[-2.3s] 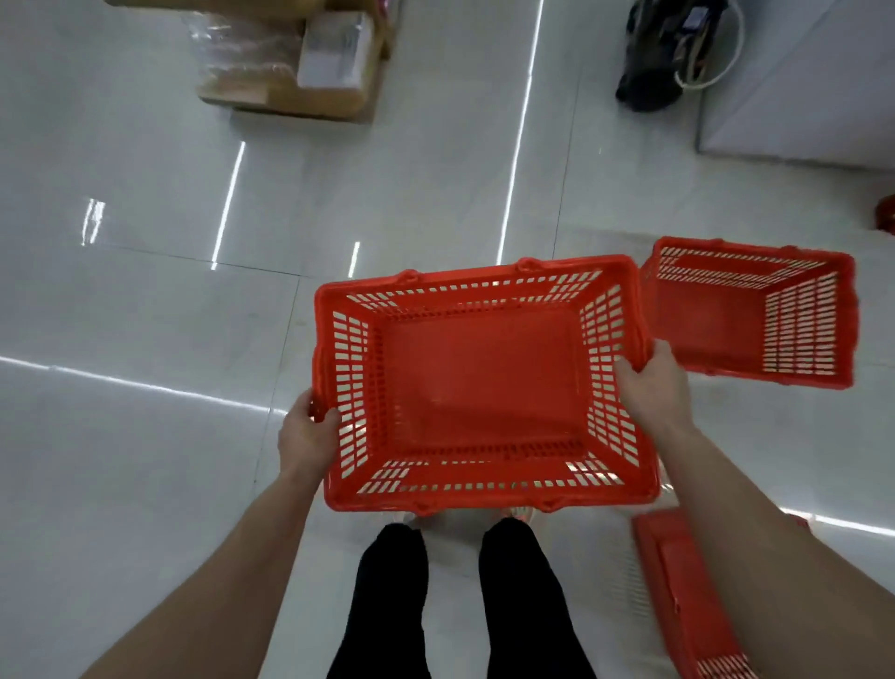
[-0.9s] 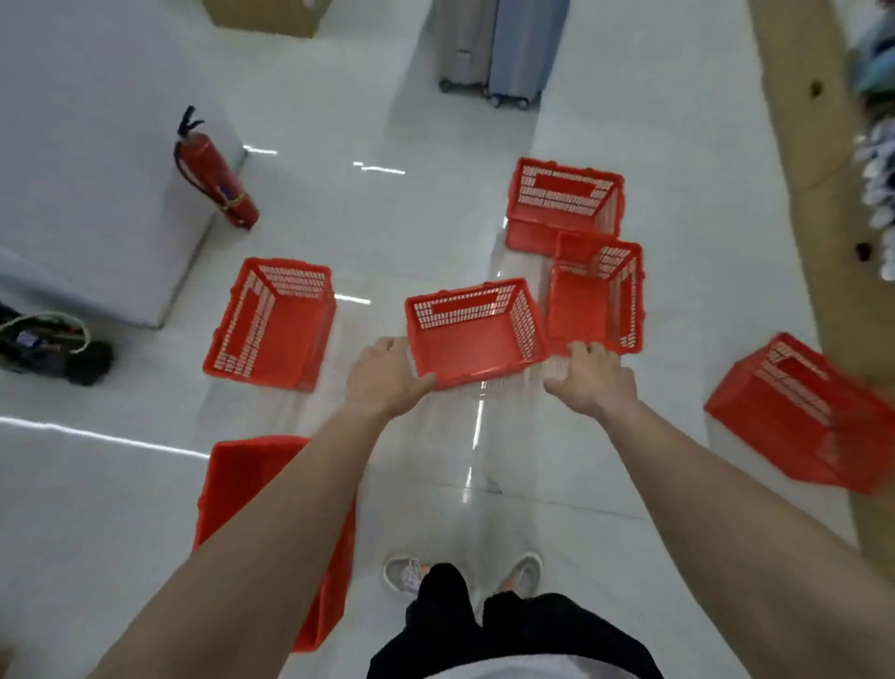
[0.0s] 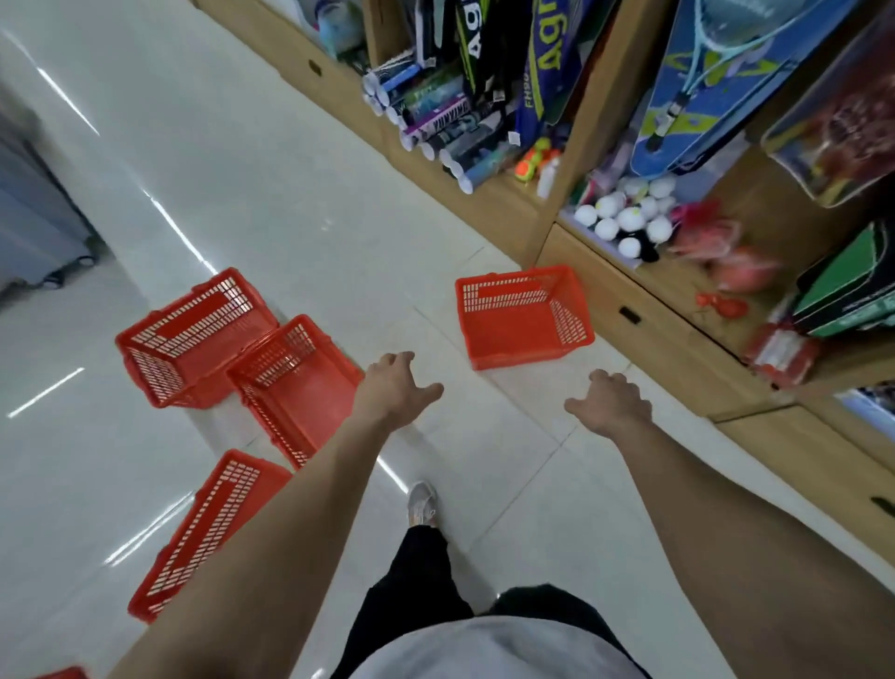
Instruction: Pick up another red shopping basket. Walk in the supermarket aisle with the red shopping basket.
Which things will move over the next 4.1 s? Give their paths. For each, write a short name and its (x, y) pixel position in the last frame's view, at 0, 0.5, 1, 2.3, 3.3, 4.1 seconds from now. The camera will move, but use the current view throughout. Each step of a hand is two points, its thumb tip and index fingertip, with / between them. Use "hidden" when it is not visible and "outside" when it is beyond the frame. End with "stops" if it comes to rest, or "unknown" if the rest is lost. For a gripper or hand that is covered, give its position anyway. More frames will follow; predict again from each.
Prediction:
red shopping basket: (523, 316) (523, 316) (523, 316) (434, 309) outside outside
left hand: (439, 385)/(409, 353) (486, 274)/(461, 259) (482, 304)/(455, 301) (362, 357)/(336, 366) outside outside
right hand: (565, 400)/(595, 378) (590, 294)/(611, 287) (577, 303)/(590, 298) (499, 211)/(493, 204) outside outside

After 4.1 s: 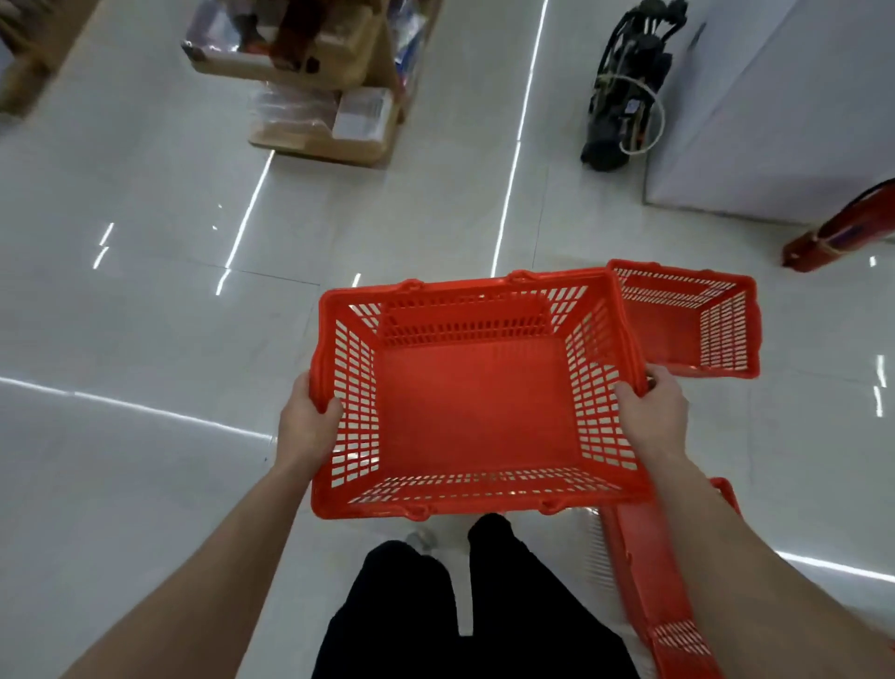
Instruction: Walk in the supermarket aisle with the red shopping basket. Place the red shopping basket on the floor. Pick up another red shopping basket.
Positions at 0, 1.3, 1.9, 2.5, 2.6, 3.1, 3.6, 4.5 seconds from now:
red shopping basket: (478, 395) (465, 361) (530, 344) stops
left hand: (341, 386)/(321, 369) (400, 356)/(383, 340) (661, 517)/(670, 455) outside outside outside outside outside
right hand: (620, 382)/(627, 366) (554, 359)/(574, 352) outside outside outside outside outside outside

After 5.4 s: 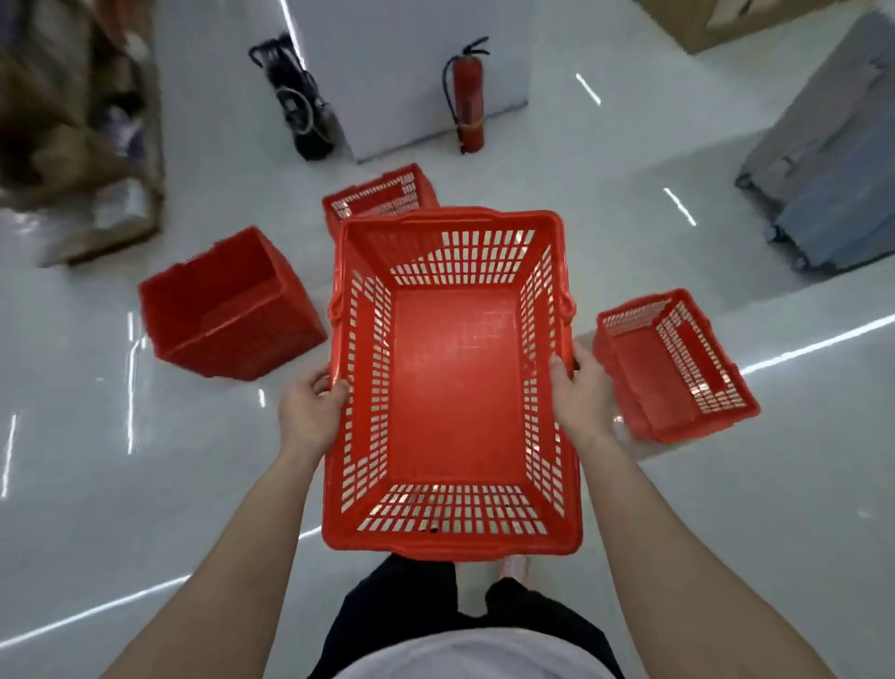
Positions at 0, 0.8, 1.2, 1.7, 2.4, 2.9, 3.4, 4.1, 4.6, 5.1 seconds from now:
red shopping basket: (453, 381) (162, 336) (160, 278) (150, 256) (203, 283) (217, 294) (234, 289) stops
left hand: (345, 378)/(340, 362) outside (21, 292)/(18, 300) (57, 284)/(50, 293) (162, 295)/(159, 304) (184, 296)/(182, 306) (124, 248)/(115, 267) (163, 165)/(170, 150) (321, 239)/(336, 215) (408, 312)/(407, 287)
right hand: (555, 357)/(551, 347) (164, 245)/(168, 245) (144, 189)/(147, 191) (95, 168)/(102, 173) (133, 215)/(136, 222) (147, 231)/(145, 235) (172, 202)/(176, 198) (233, 174)/(272, 163) (386, 305)/(423, 321) (477, 379)/(502, 393)

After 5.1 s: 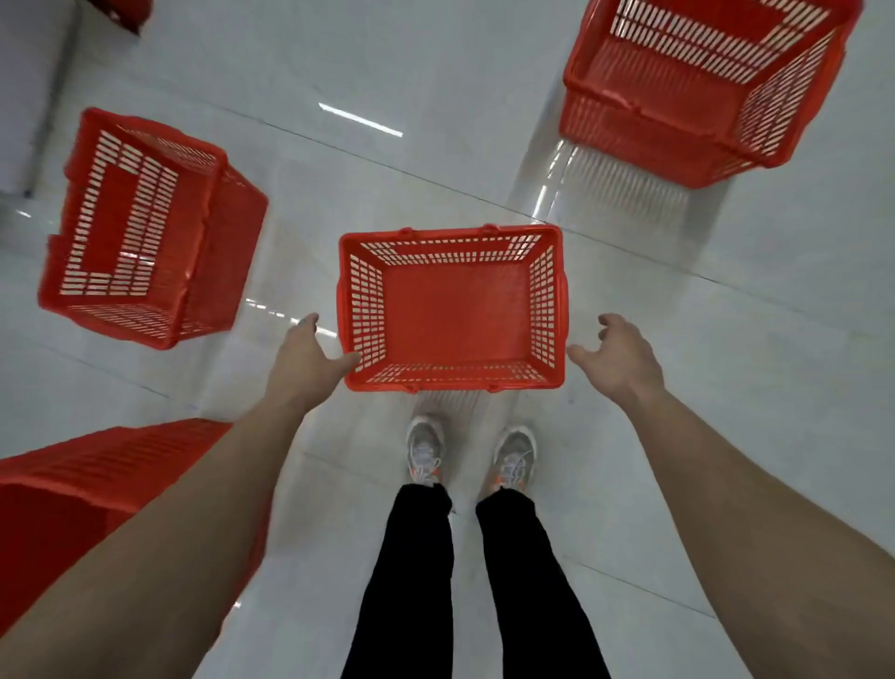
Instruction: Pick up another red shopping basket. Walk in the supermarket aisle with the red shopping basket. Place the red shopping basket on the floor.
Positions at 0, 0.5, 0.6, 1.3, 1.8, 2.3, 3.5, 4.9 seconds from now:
red shopping basket: (453, 309) (459, 313) (458, 316) (316, 456) outside outside (32, 621) (32, 621)
left hand: (359, 355)/(310, 319) (361, 314)/(341, 306) (354, 317)/(338, 310) outside outside outside outside outside
right hand: (563, 344)/(602, 320) (551, 310)/(563, 293) (553, 312)/(562, 295) (422, 402)/(413, 346) outside outside outside outside

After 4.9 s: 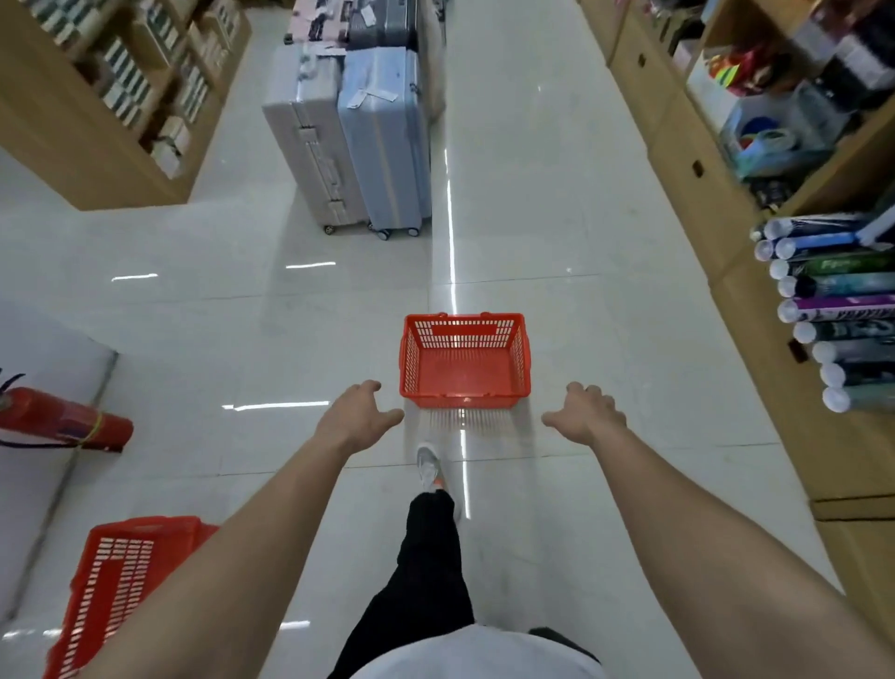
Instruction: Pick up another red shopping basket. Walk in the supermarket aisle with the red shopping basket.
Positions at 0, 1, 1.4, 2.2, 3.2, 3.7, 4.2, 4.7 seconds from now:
red shopping basket: (464, 360) (468, 386) (459, 382) (340, 408) outside outside outside outside
left hand: (402, 411)/(374, 385) (417, 348)/(403, 341) (384, 353)/(378, 339) (306, 492)/(257, 503) outside outside outside outside
right hand: (536, 413)/(570, 396) (516, 353)/(527, 341) (512, 323)/(512, 308) (357, 251)/(337, 237) outside outside outside outside

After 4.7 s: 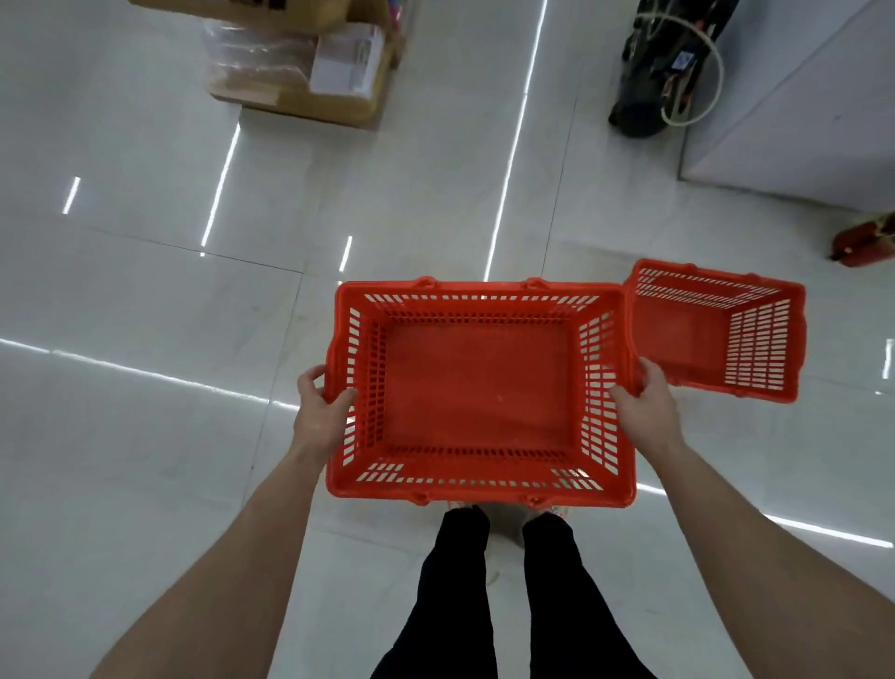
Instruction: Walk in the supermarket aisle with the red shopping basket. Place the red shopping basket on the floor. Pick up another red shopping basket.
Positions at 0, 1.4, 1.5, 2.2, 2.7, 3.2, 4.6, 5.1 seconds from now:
red shopping basket: (481, 393) (375, 377) (375, 377) (375, 377) (375, 377) (375, 377) hidden hidden
red shopping basket: (715, 330) (715, 330) (715, 330) (710, 329) (768, 322) outside (506, 435) (474, 397)
left hand: (355, 385)/(327, 369) (872, 398)/(823, 359) (865, 374)/(816, 339) (639, 318)/(621, 303) (670, 315)/(656, 299) (782, 428)/(748, 395) (326, 460)/(288, 439) (337, 391)/(324, 368)
right hand: (608, 377)/(631, 358) outside outside (781, 347)/(807, 331) (871, 328)/(881, 311) outside (679, 380)/(687, 336) (609, 389)/(631, 361)

